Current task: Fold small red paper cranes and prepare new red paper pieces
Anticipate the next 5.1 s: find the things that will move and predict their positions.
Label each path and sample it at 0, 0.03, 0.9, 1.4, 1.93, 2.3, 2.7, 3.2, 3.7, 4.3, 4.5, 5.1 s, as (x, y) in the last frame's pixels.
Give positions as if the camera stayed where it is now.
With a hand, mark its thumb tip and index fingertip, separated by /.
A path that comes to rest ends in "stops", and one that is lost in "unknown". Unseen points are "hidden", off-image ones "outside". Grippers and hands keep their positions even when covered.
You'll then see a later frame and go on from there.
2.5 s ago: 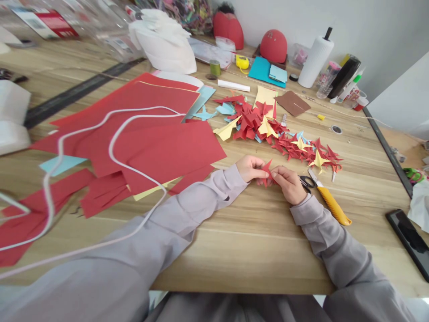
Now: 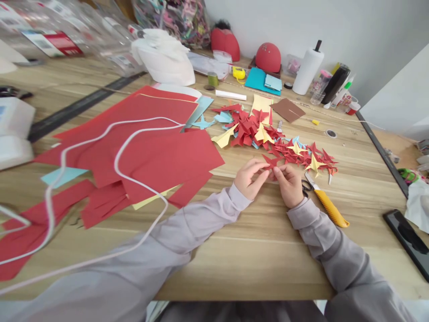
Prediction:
small red paper crane: (271, 165) (272, 165) (268, 165) (268, 169) (269, 170) (270, 171) (268, 176) (268, 176) (270, 177) (269, 175) (268, 177) (267, 178)
left hand: (269, 172)/(272, 167) (269, 173)/(272, 167) (270, 166)/(268, 164) (267, 173)/(267, 170) (270, 174)/(268, 172) (271, 175)/(268, 169) (270, 177)/(269, 172) (270, 176)/(268, 172) (273, 180)/(270, 174) stops
right hand: (274, 168)/(274, 174) (274, 169)/(273, 174) (273, 171)/(276, 167) (271, 174)/(270, 175) stops

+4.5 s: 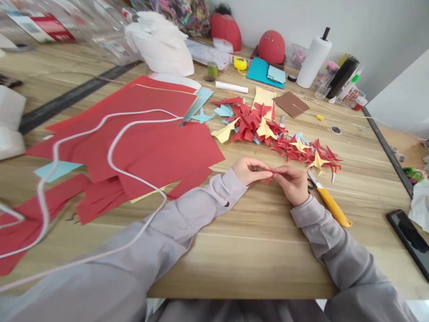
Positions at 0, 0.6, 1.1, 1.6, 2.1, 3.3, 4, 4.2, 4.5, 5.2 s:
left hand: (276, 177)/(272, 173) (275, 176)/(273, 173) (276, 172)/(273, 174) (276, 173)/(274, 175) (277, 174)/(274, 175) (276, 173)/(271, 174) (268, 172)/(269, 177) (268, 172)/(269, 176) (268, 172)/(268, 176) (264, 169)/(265, 174)

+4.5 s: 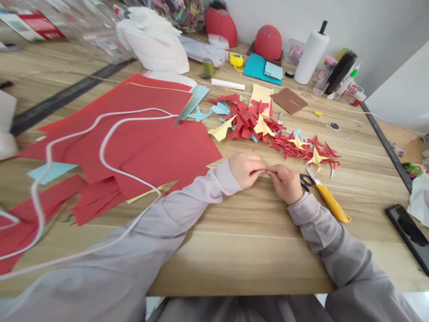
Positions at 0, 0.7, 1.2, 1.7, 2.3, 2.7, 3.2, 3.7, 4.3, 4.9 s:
left hand: (265, 169)/(266, 174) (262, 167)/(262, 171) (264, 170)/(265, 175) (263, 166)/(264, 163) (268, 170)/(267, 172) (269, 171)/(266, 169) (269, 170)/(264, 173) (269, 172)/(267, 172) (264, 165)/(262, 169) (265, 168)/(264, 169)

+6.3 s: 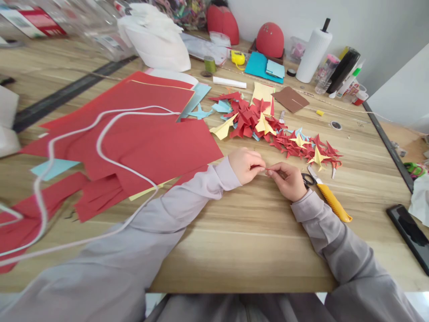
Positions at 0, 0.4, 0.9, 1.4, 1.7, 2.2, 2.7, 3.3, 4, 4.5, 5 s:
small red paper crane: (265, 168) (264, 165) (265, 169) (264, 168) (264, 167) (265, 170) (264, 167) (266, 170) (266, 167) (264, 166) (264, 159)
left hand: (264, 168)/(264, 172) (263, 166)/(263, 170) (265, 171)/(265, 174) (263, 170)/(262, 173) (262, 168)/(261, 172) (265, 172)/(264, 175) (262, 169)/(262, 173) (267, 171)/(267, 173) (269, 170)/(267, 173) (269, 170)/(272, 158) (272, 165)/(270, 147)
right hand: (268, 172)/(266, 173) (271, 170)/(269, 169) (270, 170)/(266, 176) (268, 172)/(264, 174) (267, 174)/(264, 170) (267, 173)/(265, 177) (272, 170)/(266, 169) (269, 171)/(269, 175) (270, 171)/(268, 173) (269, 170)/(268, 166) (272, 159)/(270, 163)

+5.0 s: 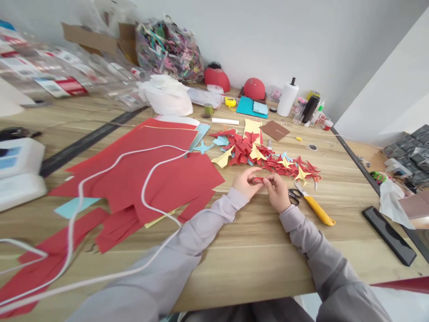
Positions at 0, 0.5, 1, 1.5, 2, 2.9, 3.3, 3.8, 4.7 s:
small red paper crane: (258, 180) (262, 177) (264, 177) (261, 177) (263, 178) (264, 179) (267, 176) (264, 177) (262, 183)
left hand: (265, 184)/(262, 170) (263, 178)/(259, 171) (262, 176)/(259, 175) (260, 174)/(257, 174) (262, 174)/(261, 175) (262, 173)/(261, 175) (266, 175)/(263, 172) (264, 178)/(260, 176) (266, 184)/(262, 182)

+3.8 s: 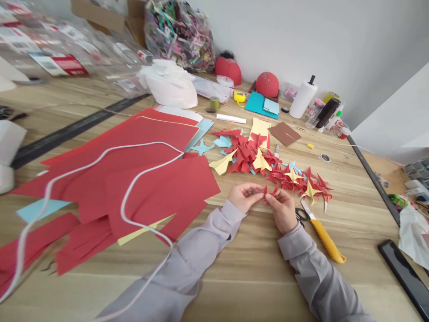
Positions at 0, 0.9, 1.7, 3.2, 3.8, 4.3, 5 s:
small red paper crane: (267, 192) (264, 201) (265, 193) (267, 197) stops
left hand: (267, 195)/(264, 190) (269, 203)/(265, 198) (262, 189)/(260, 183) (267, 201)/(263, 196) (268, 205)/(261, 201) (270, 208)/(263, 203) (269, 204)/(261, 198)
right hand: (266, 195)/(270, 198) (264, 197)/(270, 202) (267, 196)/(270, 196) (269, 198)/(273, 188) (275, 193)/(273, 192) (273, 194)/(274, 195) (277, 190)/(276, 193)

